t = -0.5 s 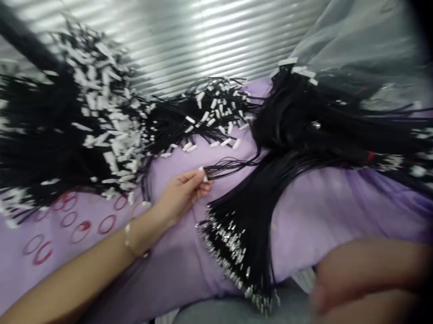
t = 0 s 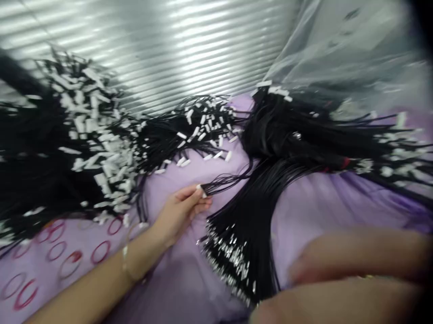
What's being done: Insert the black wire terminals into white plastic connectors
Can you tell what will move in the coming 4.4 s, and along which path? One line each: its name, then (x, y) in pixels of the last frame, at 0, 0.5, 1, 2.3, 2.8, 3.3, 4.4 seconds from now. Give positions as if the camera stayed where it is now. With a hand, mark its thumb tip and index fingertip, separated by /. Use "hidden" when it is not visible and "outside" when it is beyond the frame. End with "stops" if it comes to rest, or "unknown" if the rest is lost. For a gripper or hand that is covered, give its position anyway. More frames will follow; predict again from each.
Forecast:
white plastic connector with black wires: (202, 191) (197, 196) (191, 194) (197, 201) stops
left hand: (198, 196)/(199, 197) (198, 194)/(196, 197) (196, 192)/(195, 196) (201, 199)/(204, 203) (201, 200)/(205, 203) (199, 196)/(198, 201) (202, 196)/(200, 199)

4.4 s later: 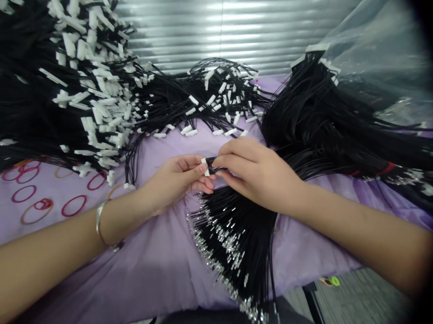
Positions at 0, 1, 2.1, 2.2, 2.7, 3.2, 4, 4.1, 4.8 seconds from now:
black wire with metal terminal: hidden hidden hidden hidden hidden (218, 195) (224, 173) (226, 171) (224, 166)
left hand: (216, 166)/(211, 170) (214, 170)/(210, 175) (214, 170)/(212, 174) (215, 170)/(213, 175) (218, 171)/(214, 176) (210, 161)/(203, 169) (209, 160)/(206, 168) (210, 160)/(207, 169) (214, 169)/(214, 179)
right hand: (220, 174)/(216, 175) (222, 169)/(224, 170) (224, 174)/(225, 176) (223, 174)/(224, 176) (219, 173)/(221, 176) (219, 192)/(220, 196) (224, 171)/(221, 179) (228, 170)/(225, 176) (229, 166)/(227, 172)

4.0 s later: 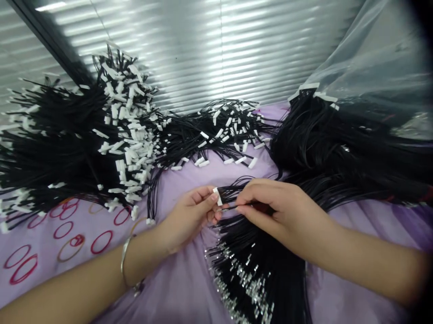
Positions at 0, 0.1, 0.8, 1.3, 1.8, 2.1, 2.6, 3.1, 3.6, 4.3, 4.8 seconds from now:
white plastic connector with black wires: (218, 196) (218, 197) (221, 202) (222, 203) (221, 203) (222, 203) (222, 204) (223, 207) (224, 209) (224, 210) (222, 206)
black wire with metal terminal: (239, 206) (241, 204) (239, 198) (238, 200) (239, 197) (239, 201) (239, 201) (242, 201) (239, 201) (236, 224) (232, 218)
left hand: (224, 193)/(221, 201) (224, 193)/(223, 201) (229, 201)/(230, 211) (229, 202)/(226, 210) (229, 203)/(232, 209) (228, 204)/(231, 209) (230, 203)/(229, 212) (230, 207)/(234, 219) (230, 209)/(232, 218) stops
right hand: (239, 205)/(237, 213) (243, 204)/(241, 210) (243, 199)/(242, 204) (244, 201)/(240, 204) (241, 197)/(240, 201) (241, 201)/(241, 205) (242, 201)/(242, 204) (243, 201)/(245, 207) (243, 202)/(237, 203) (236, 229)/(236, 212) (237, 219)/(238, 216)

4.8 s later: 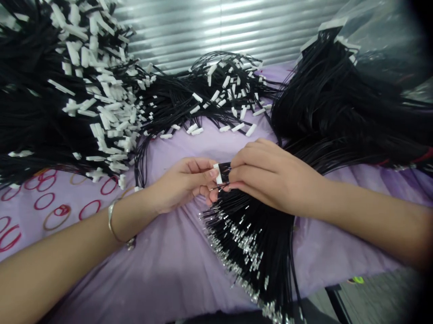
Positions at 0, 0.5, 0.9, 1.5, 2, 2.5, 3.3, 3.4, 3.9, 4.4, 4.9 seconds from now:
left hand: (227, 175)/(227, 183) (226, 175)/(227, 180) (227, 175)/(228, 180) (228, 177)/(227, 183) (222, 173)/(222, 176) (227, 176)/(229, 183) (226, 174)/(226, 176) (225, 173)/(227, 175) (223, 165)/(225, 176) stops
right hand: (235, 185)/(235, 183) (237, 172)/(236, 173) (238, 174)/(235, 178) (230, 178)/(230, 183) (227, 182)/(226, 184) (240, 171)/(236, 174) (237, 168)/(236, 176) (237, 168)/(238, 177) (239, 170)/(239, 179) (232, 168)/(232, 177) (228, 173)/(229, 177)

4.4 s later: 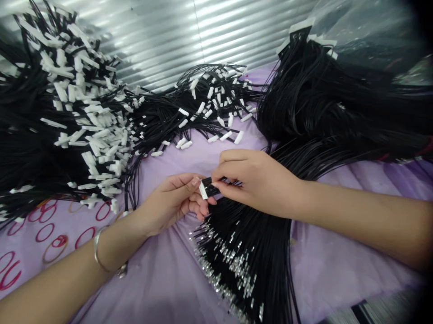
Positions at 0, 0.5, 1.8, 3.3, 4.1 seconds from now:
left hand: (208, 182)/(213, 190) (209, 181)/(213, 193) (203, 175)/(207, 187) (206, 179)/(212, 189) (208, 182)/(210, 195)
right hand: (216, 182)/(218, 190) (214, 187)/(215, 191) (213, 200)/(209, 195) (211, 181)/(215, 185) (210, 183)/(215, 187)

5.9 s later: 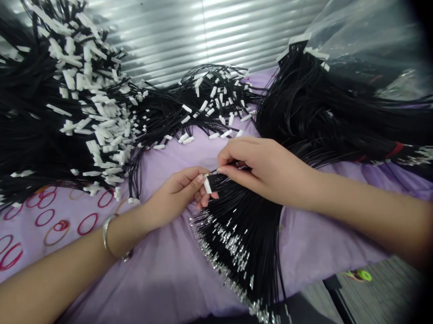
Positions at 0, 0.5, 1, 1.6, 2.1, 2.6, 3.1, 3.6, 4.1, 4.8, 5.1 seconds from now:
black wire with metal terminal: (221, 169) (219, 173) (224, 171) (223, 170) (223, 173) (220, 176) (219, 169) (221, 177) (213, 175) stops
left hand: (211, 178)/(218, 185) (209, 171)/(213, 181) (210, 172)/(215, 180) (209, 173)/(215, 179) (206, 172)/(212, 184) (207, 172)/(211, 187) (210, 174)/(214, 186) (209, 174)/(213, 189) (210, 174)/(210, 191) (209, 178)/(206, 194) (209, 177)/(205, 193)
right hand: (222, 168)/(223, 174) (221, 176)/(225, 180) (224, 176)/(233, 181) (224, 174)/(230, 180) (225, 174)/(227, 178) (220, 177)/(223, 178) (220, 170)/(220, 176) (222, 175)/(227, 184) (220, 183)/(231, 188) (220, 186)/(218, 192) (218, 181)/(226, 190)

